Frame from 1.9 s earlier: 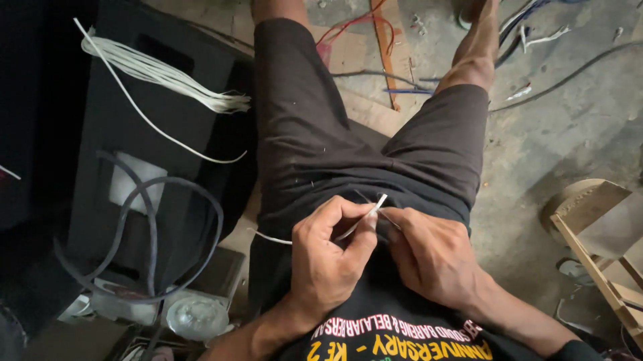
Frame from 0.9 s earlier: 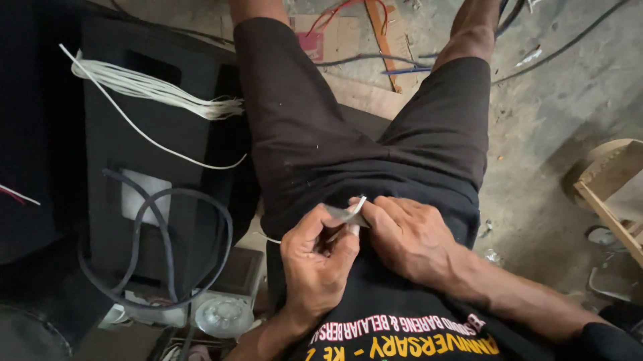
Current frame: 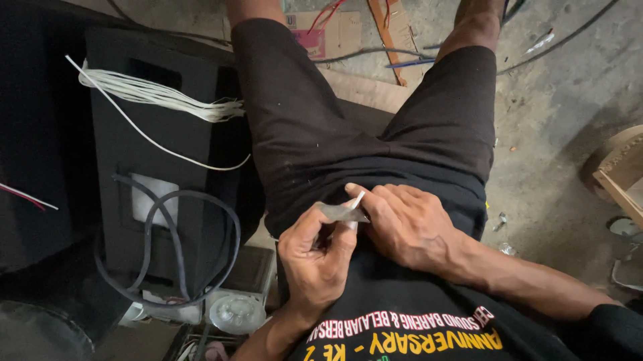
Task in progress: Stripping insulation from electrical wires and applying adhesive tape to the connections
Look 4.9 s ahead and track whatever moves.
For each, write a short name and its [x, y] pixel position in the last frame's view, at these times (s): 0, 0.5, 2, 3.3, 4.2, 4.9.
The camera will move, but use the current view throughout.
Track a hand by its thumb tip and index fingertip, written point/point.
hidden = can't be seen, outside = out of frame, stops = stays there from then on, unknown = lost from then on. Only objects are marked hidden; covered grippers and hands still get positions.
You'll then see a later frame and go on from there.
red utility knife: [366, 219] [367, 217] [354, 206] [379, 163] [372, 194] [366, 188]
short white wire: [311, 239] [315, 240] [335, 207] [321, 217] [280, 252] [280, 259]
left hand: [353, 222]/[357, 215] [352, 221]/[357, 204] [342, 215]/[345, 200] [340, 204]/[346, 201] [347, 207]/[350, 200] [334, 218]/[350, 223]
right hand: [361, 218]/[353, 183] [363, 214]/[368, 211] [352, 202]/[359, 193] [346, 194]/[350, 190] [344, 186]/[350, 199] [335, 184]/[356, 201]

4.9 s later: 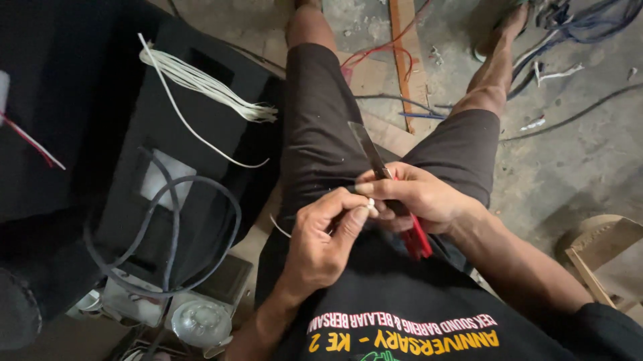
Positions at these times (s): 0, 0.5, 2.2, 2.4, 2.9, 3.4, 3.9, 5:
red utility knife: [393, 195] [398, 181] [534, 141] [491, 115] [410, 147] [373, 174] [396, 143] [416, 149]
short white wire: [306, 238] [339, 204] [336, 234] [277, 270] [286, 268] [292, 252] [184, 234] [184, 152]
short white wire: [185, 122] [185, 122] [185, 122] [185, 122] [185, 122] [185, 122] [185, 122] [228, 124]
left hand: [369, 205]/[380, 214] [347, 201]/[359, 208] [346, 221]/[359, 227] [338, 223]/[351, 228] [340, 215]/[351, 217] [337, 201]/[343, 210] [100, 182]/[119, 178] [188, 47]/[186, 45]
right hand: [366, 186]/[381, 204] [363, 191]/[363, 193] [497, 147]/[497, 144] [462, 120]/[462, 122] [377, 158]/[364, 152] [337, 200]/[338, 192] [361, 137]/[354, 136] [419, 116]/[398, 106]

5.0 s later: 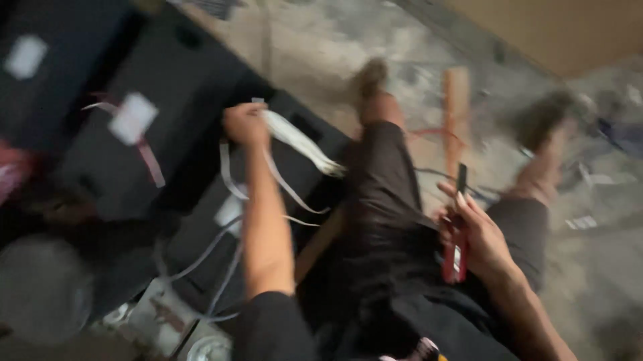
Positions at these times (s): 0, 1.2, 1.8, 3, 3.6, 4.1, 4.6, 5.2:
red utility knife: [458, 227] [482, 309] [460, 325] [449, 319] [447, 320] [445, 323] [444, 330] [442, 333]
short white wire: [276, 175] [435, 275] [422, 264] [408, 271] [410, 275] [402, 274] stops
left hand: [257, 111]/[257, 109] [467, 297]/[475, 291] [442, 322]/[457, 314] [448, 321]/[452, 308] [446, 319]/[454, 305] [429, 330]/[443, 309] [428, 333]/[440, 320] [429, 338]/[430, 328]
right hand: [463, 198]/[442, 186] [475, 318]/[480, 298] [460, 320]/[461, 296] [449, 324]/[458, 319] [446, 321]/[456, 320] [447, 323]/[451, 315] [445, 329]/[451, 321] [444, 332]/[453, 328]

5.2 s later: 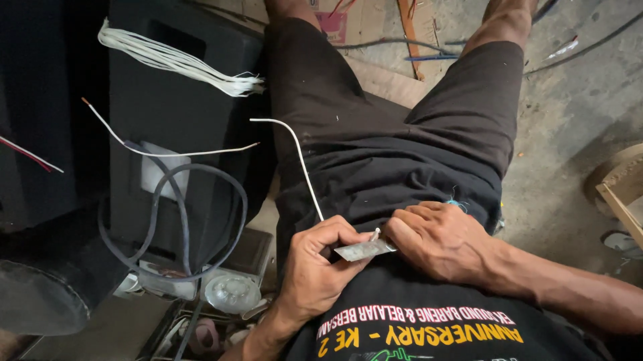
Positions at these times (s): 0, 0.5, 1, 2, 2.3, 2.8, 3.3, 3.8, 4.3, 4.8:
red utility knife: [390, 245] [387, 244] [423, 196] [501, 156] [503, 154] [503, 140] [498, 133] [512, 118] [530, 104] [523, 138]
short white wire: [315, 204] [313, 207] [315, 235] [500, 167] [508, 181] [460, 221] [462, 206] [395, 173] [477, 162] [513, 155]
left hand: [372, 258]/[369, 248] [373, 254]/[362, 251] [389, 235]/[394, 218] [480, 211]/[507, 189] [488, 213]/[497, 209] [476, 201]/[478, 194] [478, 189]/[460, 184] [477, 187]/[501, 152] [470, 156]/[525, 123] [452, 184]/[485, 180]
right hand: [392, 243]/[401, 236] [389, 241]/[397, 234] [425, 181]/[431, 165] [506, 147]/[537, 133] [513, 144]/[547, 128] [507, 125]/[538, 113] [506, 118]/[533, 101] [521, 101]/[548, 78] [550, 77]/[577, 68] [543, 111]/[562, 95]

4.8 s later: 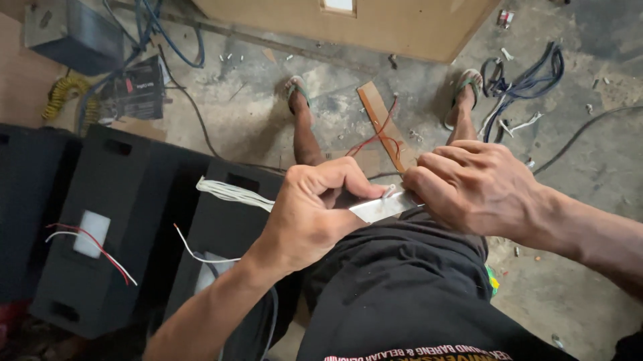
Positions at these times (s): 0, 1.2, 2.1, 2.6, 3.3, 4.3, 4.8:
red utility knife: [414, 199] [434, 187] [442, 227] [422, 225] [434, 219] hidden hidden
short white wire: [386, 196] [315, 205] [329, 194] [375, 195] [347, 199] hidden hidden
left hand: [371, 215]/[377, 206] [384, 191]/[386, 183] [401, 210]/[406, 210] [391, 218]/[386, 210] [393, 227]/[388, 230] unknown
right hand: [418, 185]/[417, 176] [401, 189]/[405, 181] [415, 210]/[425, 226] [402, 221]/[403, 220] [413, 220]/[413, 239] [430, 317]/[444, 318] unknown

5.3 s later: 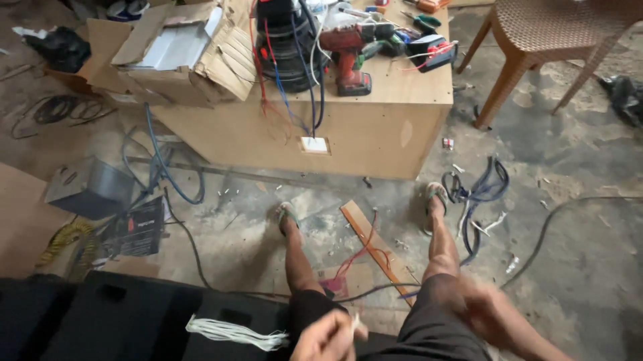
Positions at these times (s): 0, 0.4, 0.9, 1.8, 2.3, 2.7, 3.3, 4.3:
red utility knife: hidden [398, 303] [381, 318] [433, 294] [438, 323] [419, 329] [416, 332] [414, 341]
short white wire: [354, 329] [342, 344] [347, 318] [408, 267] [393, 314] [387, 311] [391, 313] [385, 316]
left hand: [349, 330]/[358, 335] [337, 264]/[343, 263] [326, 277]/[333, 264] [330, 342]/[329, 323] [398, 299]/[402, 285] [399, 326]/[401, 322] [396, 335]/[403, 325] [393, 347]/[396, 337]
right hand: [458, 285]/[451, 270] [378, 286]/[367, 282] [362, 331]/[363, 327] [407, 292]/[414, 284] [428, 327]/[416, 313] [419, 325]/[407, 320] [412, 320]/[403, 313] [408, 329]/[399, 322]

